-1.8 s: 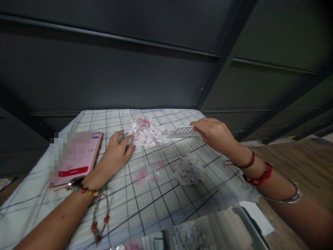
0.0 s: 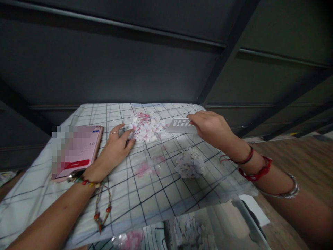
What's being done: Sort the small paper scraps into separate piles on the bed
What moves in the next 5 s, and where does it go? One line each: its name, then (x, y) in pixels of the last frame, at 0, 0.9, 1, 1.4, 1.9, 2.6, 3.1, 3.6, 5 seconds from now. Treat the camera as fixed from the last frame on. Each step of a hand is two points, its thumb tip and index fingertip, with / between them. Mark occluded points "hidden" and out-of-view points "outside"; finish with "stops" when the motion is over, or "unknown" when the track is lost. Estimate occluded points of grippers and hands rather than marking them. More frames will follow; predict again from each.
white slotted plastic scraper: (180, 125) (186, 127) (182, 126) (189, 131) (189, 132) (193, 132) (187, 127) (181, 133) (161, 130)
right hand: (196, 123)/(189, 124) (198, 121)/(193, 122) (195, 120)/(190, 121) (201, 124)/(195, 126) (200, 124)/(195, 127) (207, 126)/(201, 130) (201, 122)/(196, 123) (190, 130)/(186, 131) (174, 125)/(171, 128)

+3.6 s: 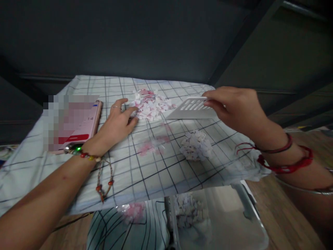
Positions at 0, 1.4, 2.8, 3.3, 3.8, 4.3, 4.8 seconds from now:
white slotted plastic scraper: (193, 108) (167, 104) (180, 111) (191, 113) (194, 117) (203, 119) (197, 101)
left hand: (137, 117)/(139, 111) (131, 115)/(130, 106) (132, 115)/(132, 107) (132, 115)/(133, 107) (134, 115)/(134, 108) stops
right hand: (205, 103)/(199, 106) (185, 97)/(180, 102) (203, 99)/(194, 106) (208, 101)/(199, 107) (215, 104)/(206, 111) (224, 107)/(213, 113) (227, 92)/(212, 96)

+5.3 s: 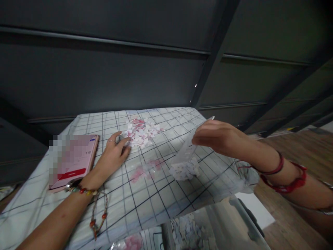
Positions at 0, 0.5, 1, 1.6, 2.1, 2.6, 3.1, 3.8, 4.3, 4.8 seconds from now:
white slotted plastic scraper: (189, 146) (183, 146) (171, 136) (167, 134) (163, 136) (170, 138) (167, 141) (171, 142) (168, 137) (165, 139)
right hand: (200, 139)/(195, 146) (191, 141)/(191, 146) (187, 127)/(179, 131) (182, 127)/(174, 131) (182, 129)/(173, 133) (185, 130)/(177, 135) (183, 133)/(177, 139) (188, 136)/(181, 141) (184, 131)/(177, 135) (180, 131)/(174, 136)

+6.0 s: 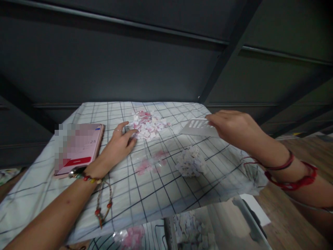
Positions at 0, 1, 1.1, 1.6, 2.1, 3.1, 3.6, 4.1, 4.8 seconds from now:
white slotted plastic scraper: (198, 127) (182, 137) (189, 131) (182, 138) (173, 145) (175, 141) (181, 129) (185, 135) (181, 140)
right hand: (214, 123)/(208, 127) (204, 129)/(197, 136) (211, 126)/(203, 133) (205, 131)/(198, 138) (193, 137)/(187, 142) (191, 132)/(187, 141) (200, 121)/(194, 127) (210, 126)/(200, 134) (206, 129)/(193, 135)

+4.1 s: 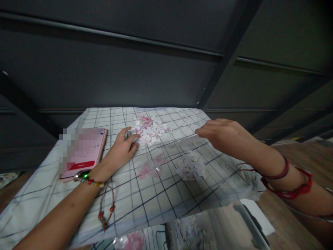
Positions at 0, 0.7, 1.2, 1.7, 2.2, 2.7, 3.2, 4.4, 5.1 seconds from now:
white slotted plastic scraper: (186, 140) (182, 145) (183, 144) (183, 144) (184, 149) (180, 152) (176, 153) (172, 134) (169, 133)
right hand: (209, 132)/(200, 139) (205, 135)/(193, 140) (204, 136)/(194, 140) (204, 138)/(194, 145) (208, 143)/(198, 147) (206, 144)/(197, 151) (202, 144)/(193, 152) (191, 124)/(184, 131) (190, 125)/(182, 131)

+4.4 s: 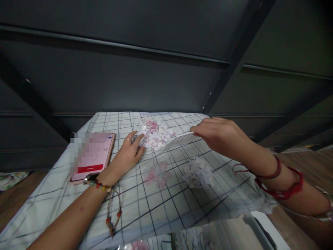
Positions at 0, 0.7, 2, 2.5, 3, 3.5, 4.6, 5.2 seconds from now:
white slotted plastic scraper: (181, 140) (177, 139) (182, 142) (184, 140) (183, 143) (178, 148) (170, 143) (175, 144)
right hand: (201, 131)/(193, 138) (200, 132)/(191, 137) (202, 137)/(193, 141) (203, 136)/(196, 140) (197, 136)/(192, 140) (198, 140)/(188, 145) (191, 135)/(183, 140) (196, 137)/(187, 143)

